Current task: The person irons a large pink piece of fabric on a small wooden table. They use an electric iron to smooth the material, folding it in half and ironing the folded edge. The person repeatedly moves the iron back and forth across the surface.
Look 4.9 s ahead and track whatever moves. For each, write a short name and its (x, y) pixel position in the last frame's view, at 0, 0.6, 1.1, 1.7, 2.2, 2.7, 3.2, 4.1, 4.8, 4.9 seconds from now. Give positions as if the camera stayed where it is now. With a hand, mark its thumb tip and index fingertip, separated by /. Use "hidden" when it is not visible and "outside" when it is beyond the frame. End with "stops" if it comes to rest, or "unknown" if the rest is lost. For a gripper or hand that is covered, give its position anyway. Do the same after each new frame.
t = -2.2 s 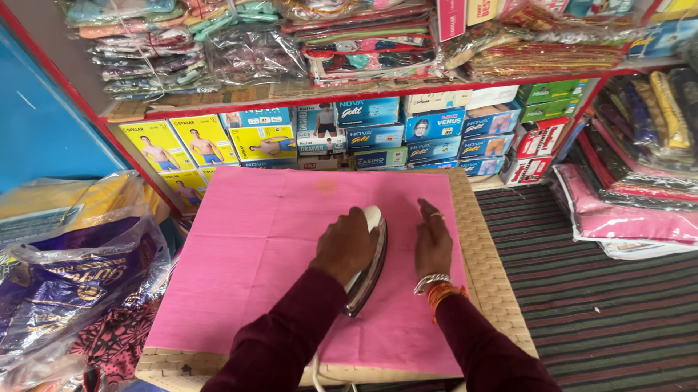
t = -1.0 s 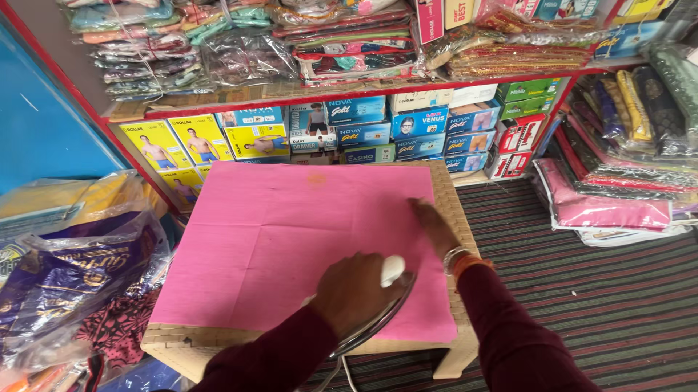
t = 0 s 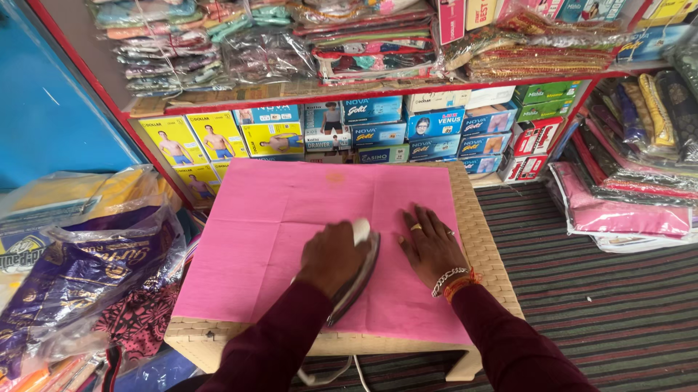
white and chrome electric iron: (353, 272) (346, 284) (315, 288) (132, 246) (92, 266) (117, 260) (165, 250) (125, 282) stops
pink fabric piece: (322, 246) (322, 246) (322, 246) (322, 246) (322, 246) (355, 218) (363, 202) (345, 214) (341, 212) (344, 203)
left hand: (369, 242)/(350, 242) (360, 252)/(339, 249) (321, 259)/(313, 257) (56, 218)/(95, 246) (22, 266)/(71, 271) (64, 268)/(106, 260) (121, 264)/(147, 259) (22, 269)/outside (294, 221)/(285, 222) (282, 202)/(264, 188)
right hand: (399, 239)/(406, 210) (396, 241)/(405, 211) (398, 244)/(404, 214) (263, 314)/(260, 270) (219, 321)/(219, 305) (357, 189)/(359, 192) (374, 180)/(379, 181) (349, 182)/(356, 184) (376, 184)/(385, 184) (390, 180)/(398, 182)

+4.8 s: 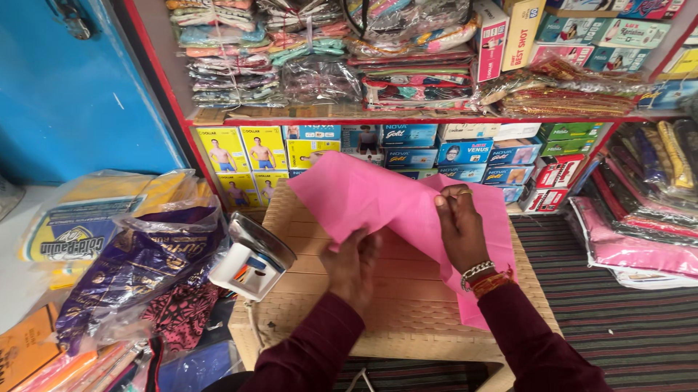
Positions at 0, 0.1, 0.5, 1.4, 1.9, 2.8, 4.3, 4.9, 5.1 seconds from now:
pink fabric piece: (414, 218) (418, 210) (414, 190) (473, 172) (444, 238) (440, 239) (377, 164) (378, 217) (383, 220)
left hand: (361, 226)/(352, 226) (354, 208)/(338, 195) (374, 173)/(377, 116) (383, 175)/(368, 178) (449, 271)/(446, 243) (351, 169)/(349, 154) (334, 184)/(350, 168) (338, 256)/(354, 243) (343, 264)/(357, 244)
right hand: (439, 197)/(446, 198) (451, 195)/(457, 197) (419, 232)/(453, 182) (521, 139)/(517, 153) (475, 154)/(473, 136) (504, 150)/(505, 150) (448, 207)/(444, 195) (375, 268)/(387, 213) (355, 277)/(367, 228)

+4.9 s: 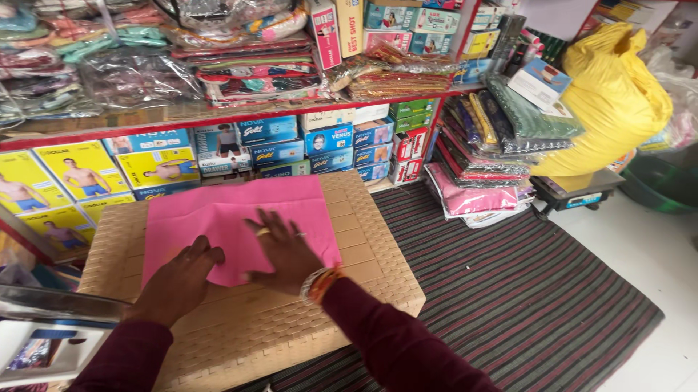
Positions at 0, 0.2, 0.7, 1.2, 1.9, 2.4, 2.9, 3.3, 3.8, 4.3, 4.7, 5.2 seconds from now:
white and chrome electric iron: (49, 332) (49, 332) (49, 332) (49, 332) (49, 332) (49, 332) (49, 332) (49, 332) (49, 332) (49, 332) (47, 319) (74, 283)
pink fabric piece: (238, 226) (244, 228) (240, 226) (256, 234) (257, 260) (265, 258) stops
left hand: (202, 279)/(218, 260) (210, 286)/(222, 260) (194, 274)/(207, 251) (208, 302)/(222, 294) (200, 361)/(206, 340) (252, 300)/(233, 255) (256, 294)/(232, 254) (256, 301)/(234, 257) (197, 255)/(188, 229) (72, 329)/outside (67, 335)/(47, 348) (78, 249)/(77, 254)
right hand: (244, 281)/(248, 220) (224, 297)/(230, 240) (263, 266)/(236, 247) (300, 282)/(266, 276) (270, 316)/(259, 280) (280, 268)/(284, 231) (270, 273)/(269, 235) (263, 276)/(260, 238) (230, 281)/(231, 240) (181, 300)/(188, 254) (207, 289)/(211, 248) (234, 282)/(238, 245)

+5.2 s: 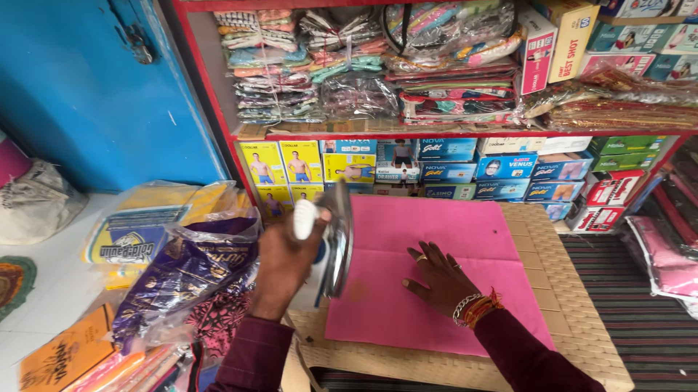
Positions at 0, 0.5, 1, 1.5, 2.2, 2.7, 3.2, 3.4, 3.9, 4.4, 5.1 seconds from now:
white and chrome electric iron: (325, 245) (378, 273) (364, 264) (364, 255) (364, 276) (369, 287) (374, 275) (379, 293) (390, 273) (403, 273) (407, 283)
left hand: (326, 219)/(319, 223) (393, 243)/(374, 242) (373, 234)/(359, 237) (372, 224)/(357, 228) (372, 245)/(357, 246) (371, 252)/(357, 253) (377, 239)/(361, 242) (386, 256)/(368, 255) (399, 241)/(379, 240) (415, 242)/(396, 240) (419, 252)/(401, 250)
right hand: (405, 282)/(412, 249) (420, 272)/(420, 241) (415, 273)/(418, 241) (416, 273)/(418, 241) (417, 273)/(420, 241) (417, 274)/(421, 242) (443, 274)/(448, 241) (444, 273)/(450, 240) (447, 274)/(451, 239) (448, 272)/(453, 238) (454, 274)/(461, 240)

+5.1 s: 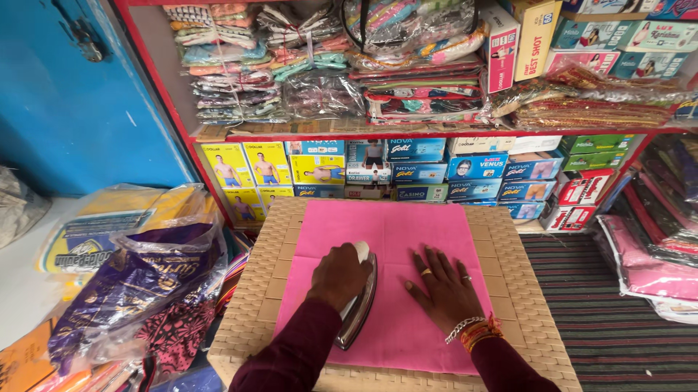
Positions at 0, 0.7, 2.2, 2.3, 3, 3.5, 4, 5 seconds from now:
white and chrome electric iron: (356, 296) (375, 286) (381, 330) (366, 328) (376, 337) (428, 345) (466, 351) (412, 309)
left hand: (369, 263)/(353, 260) (389, 255)/(373, 253) (414, 334)/(403, 309) (402, 331)/(392, 306) (408, 349)/(403, 324) (464, 359)/(452, 334) (518, 374)/(495, 338) (436, 278)/(414, 275)
right hand: (407, 285)/(416, 248) (417, 283)/(426, 246) (448, 277)/(451, 250) (448, 277)/(451, 251) (448, 284)/(455, 251) (469, 290)/(472, 259) (476, 290)/(474, 258) (458, 281)/(459, 255)

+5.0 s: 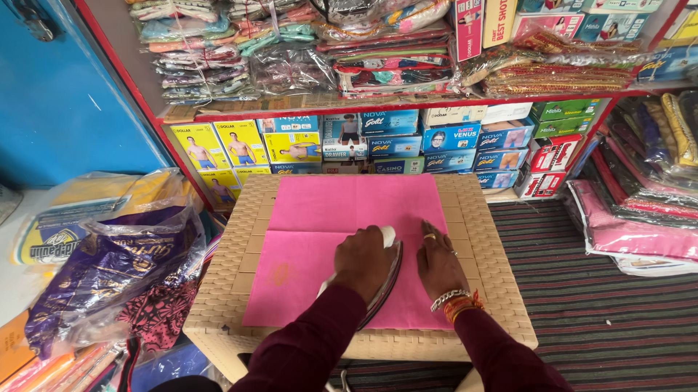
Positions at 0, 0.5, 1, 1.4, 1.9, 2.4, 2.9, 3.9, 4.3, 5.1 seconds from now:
white and chrome electric iron: (376, 277) (367, 266) (345, 261) (324, 261) (307, 252) (306, 256) (302, 271) (287, 230) (285, 231) (290, 212)
left hand: (398, 245)/(379, 244) (382, 231)/(362, 230) (357, 226)/(338, 221) (339, 229)/(319, 224) (320, 220)/(298, 217) (320, 223)/(298, 221) (313, 237)/(293, 235) (294, 198)/(276, 200) (289, 202)/(276, 202) (294, 184)/(283, 184)
right hand: (423, 248)/(424, 223) (405, 253)/(413, 238) (377, 250)/(390, 222) (357, 251)/(359, 220) (347, 247)/(355, 219) (341, 244)/(350, 215) (341, 248)/(348, 217) (334, 247)/(339, 215) stops

